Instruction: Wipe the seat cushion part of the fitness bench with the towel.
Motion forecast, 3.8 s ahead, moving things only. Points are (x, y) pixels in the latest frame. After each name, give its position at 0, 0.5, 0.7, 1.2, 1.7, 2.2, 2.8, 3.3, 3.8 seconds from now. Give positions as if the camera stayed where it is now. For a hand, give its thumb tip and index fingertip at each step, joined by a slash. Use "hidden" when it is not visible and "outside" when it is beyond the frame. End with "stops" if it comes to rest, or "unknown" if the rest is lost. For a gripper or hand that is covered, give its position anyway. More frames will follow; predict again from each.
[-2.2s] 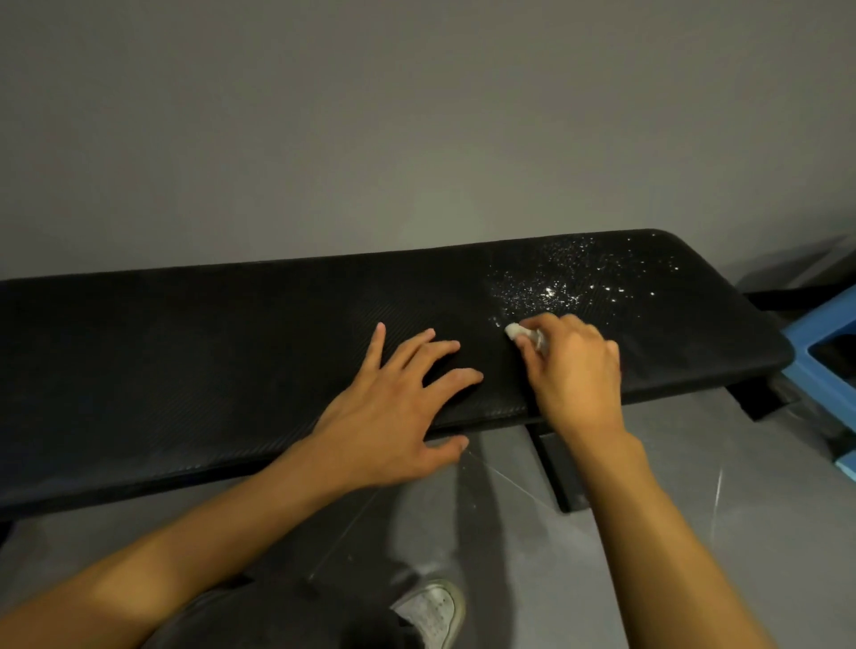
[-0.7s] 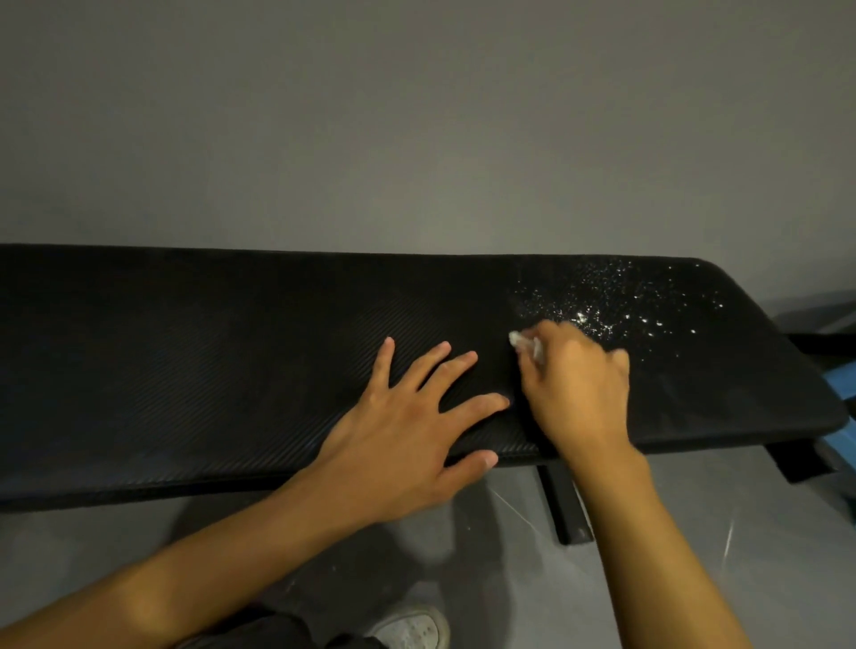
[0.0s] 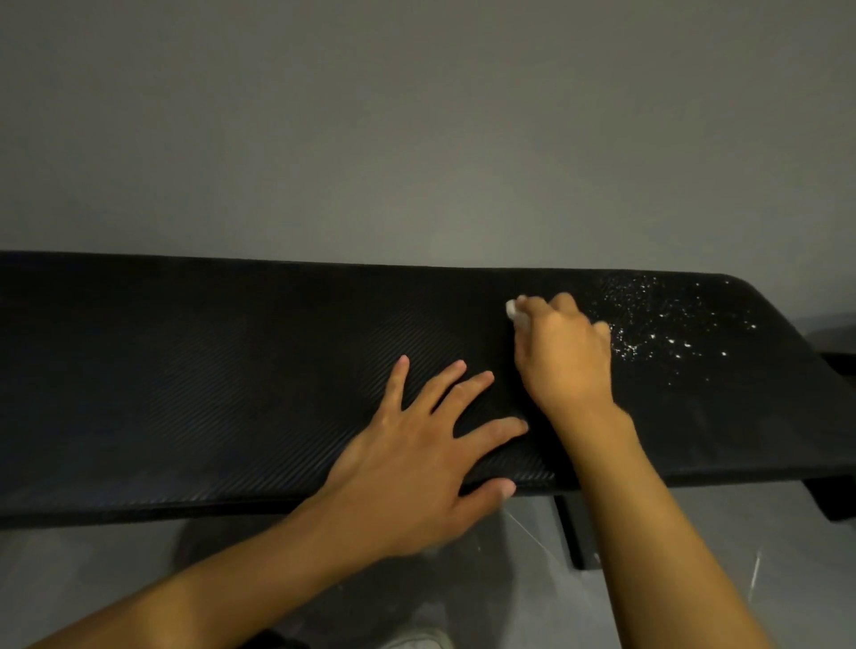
small off-white towel: (515, 310) (484, 292) (506, 277) (583, 331) (567, 356) (562, 373) (561, 375) (588, 358) (587, 353)
left hand: (508, 476)/(521, 413) (509, 472)/(523, 409) (511, 474)/(524, 411) (507, 468)/(518, 402) (505, 469)/(519, 402) (509, 465)/(523, 401) (523, 453)/(544, 392) (566, 425)/(589, 379) (561, 429)/(588, 378)
right hand: (523, 315)/(527, 303) (490, 299)/(491, 289) (515, 278)/(521, 276) (589, 330)/(591, 324) (567, 365)/(567, 348) (568, 383)/(566, 368) (581, 373)/(576, 361) (594, 360)/(595, 354) (589, 356)/(589, 353)

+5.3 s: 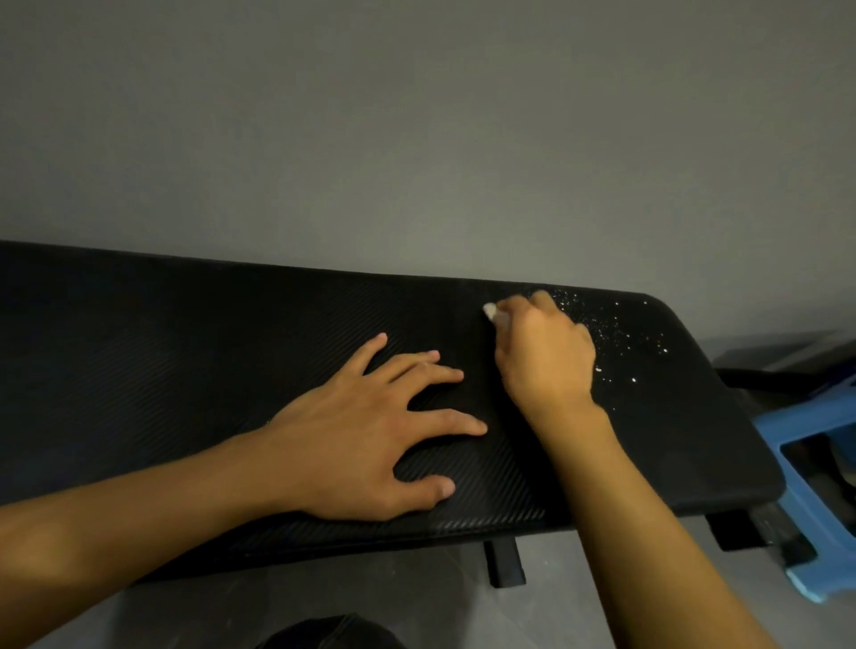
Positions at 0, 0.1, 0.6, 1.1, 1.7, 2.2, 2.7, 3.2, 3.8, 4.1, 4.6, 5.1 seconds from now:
small off-white towel: (494, 313) (488, 289) (446, 289) (553, 372) (529, 412) (525, 373) (529, 338) (519, 291) (490, 295) (542, 314) (570, 388) (549, 381)
right hand: (502, 309)/(509, 308) (490, 289)/(497, 290) (455, 297)/(452, 288) (550, 374)/(552, 358) (517, 412)/(521, 414) (518, 369)/(521, 364) (528, 336)/(538, 334) (526, 291)/(535, 293) (491, 304)/(492, 293) (542, 315)/(548, 308) (571, 401)/(571, 382) (538, 381)/(535, 366)

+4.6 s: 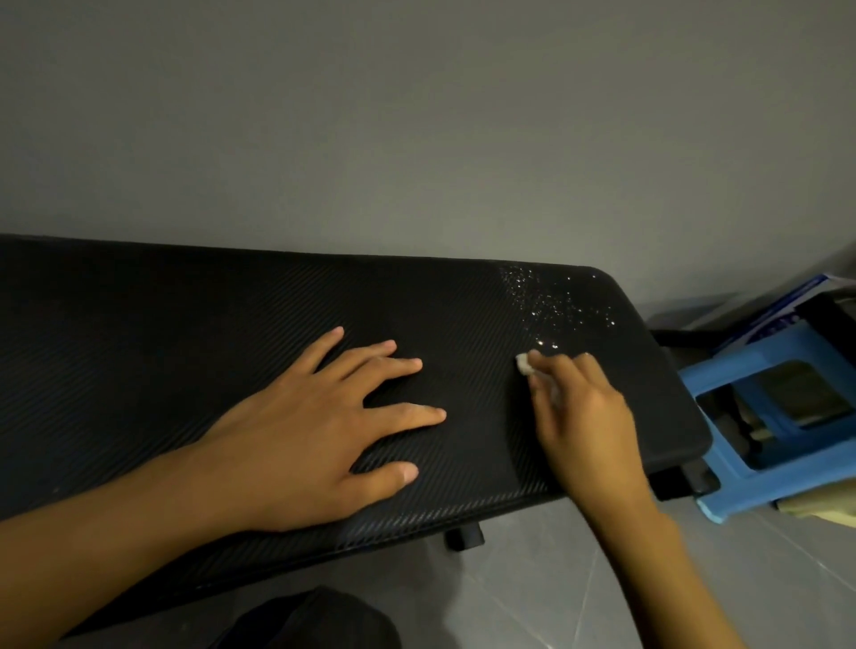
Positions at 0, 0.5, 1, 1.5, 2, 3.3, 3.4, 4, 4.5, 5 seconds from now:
small off-white towel: (530, 367) (511, 362) (551, 385) (568, 382) (596, 355) (521, 314) (511, 283) (503, 276) (509, 268) (539, 269)
left hand: (416, 468)/(447, 403) (415, 466)/(446, 404) (415, 462)/(444, 400) (417, 463)/(443, 410) (546, 471)/(569, 421) (542, 446)/(539, 368) stops
right hand: (532, 380)/(531, 361) (500, 362)/(496, 347) (544, 384)/(545, 377) (577, 388)/(571, 375) (603, 355)/(598, 351) (533, 313)/(527, 294) (524, 284)/(518, 269) (514, 287)/(506, 261) (521, 272)/(513, 259) (549, 270)/(547, 257)

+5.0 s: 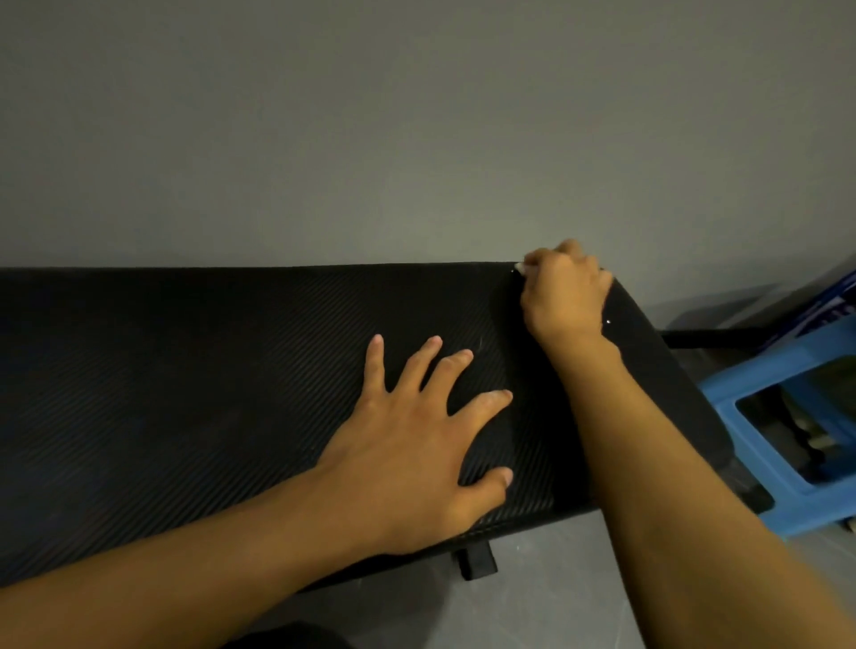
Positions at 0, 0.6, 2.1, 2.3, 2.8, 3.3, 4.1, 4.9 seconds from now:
small off-white towel: (523, 269) (503, 336) (604, 296) (585, 318) (567, 280) (545, 303) (499, 356) (469, 316)
right hand: (533, 268)/(532, 256) (504, 338)/(491, 319) (607, 295)/(608, 294) (590, 324)/(583, 315) (560, 279)/(557, 277) (541, 300)/(535, 292) (483, 352)/(467, 341) (461, 310)/(454, 300)

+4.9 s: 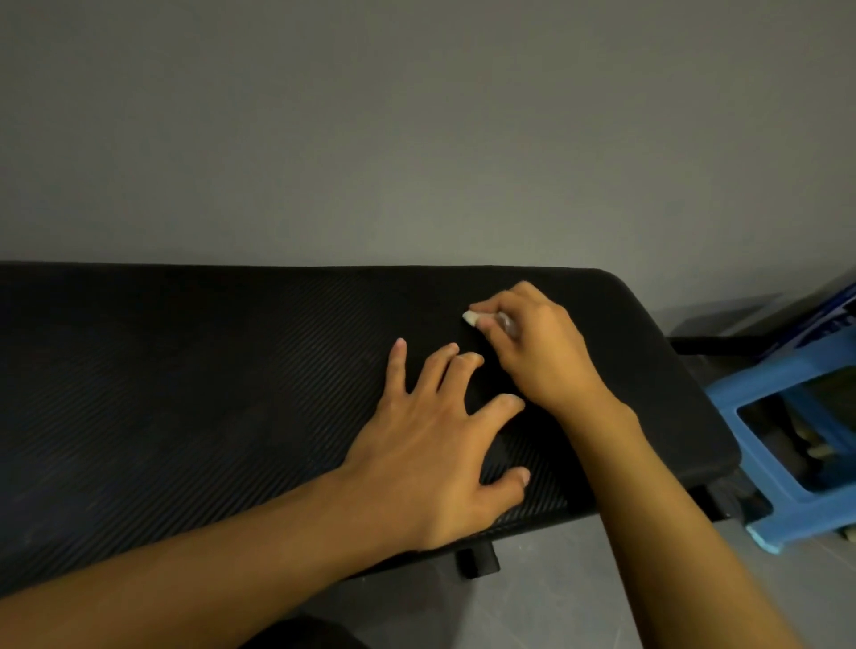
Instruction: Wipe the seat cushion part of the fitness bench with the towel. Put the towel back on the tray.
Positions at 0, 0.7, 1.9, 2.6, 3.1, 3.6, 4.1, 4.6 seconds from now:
small off-white towel: (487, 320) (585, 347) (599, 340) hidden hidden hidden hidden hidden
left hand: (526, 464)/(520, 387) (527, 467)/(521, 386) (548, 324)/(571, 324) unknown
right hand: (480, 314)/(472, 303) (594, 353)/(590, 343) (623, 369)/(655, 287) unknown

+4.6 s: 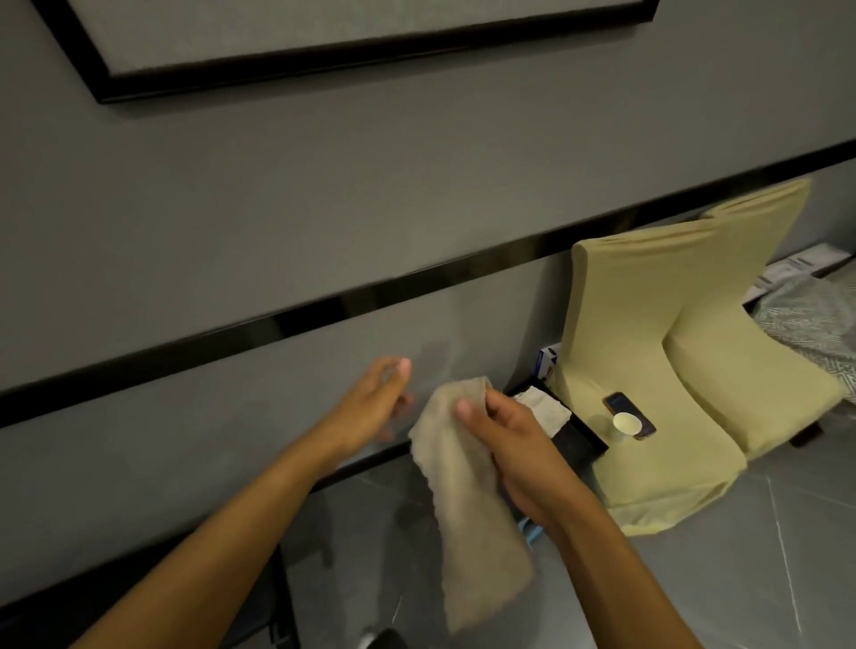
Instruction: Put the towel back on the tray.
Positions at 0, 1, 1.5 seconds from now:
small off-white towel: (468, 502) (481, 393) (495, 454)
left hand: (408, 362)/(412, 360) (457, 381)/(456, 384) (481, 451)/(458, 437)
right hand: (460, 404)/(442, 395) (487, 373)/(481, 372) (504, 450)/(499, 437)

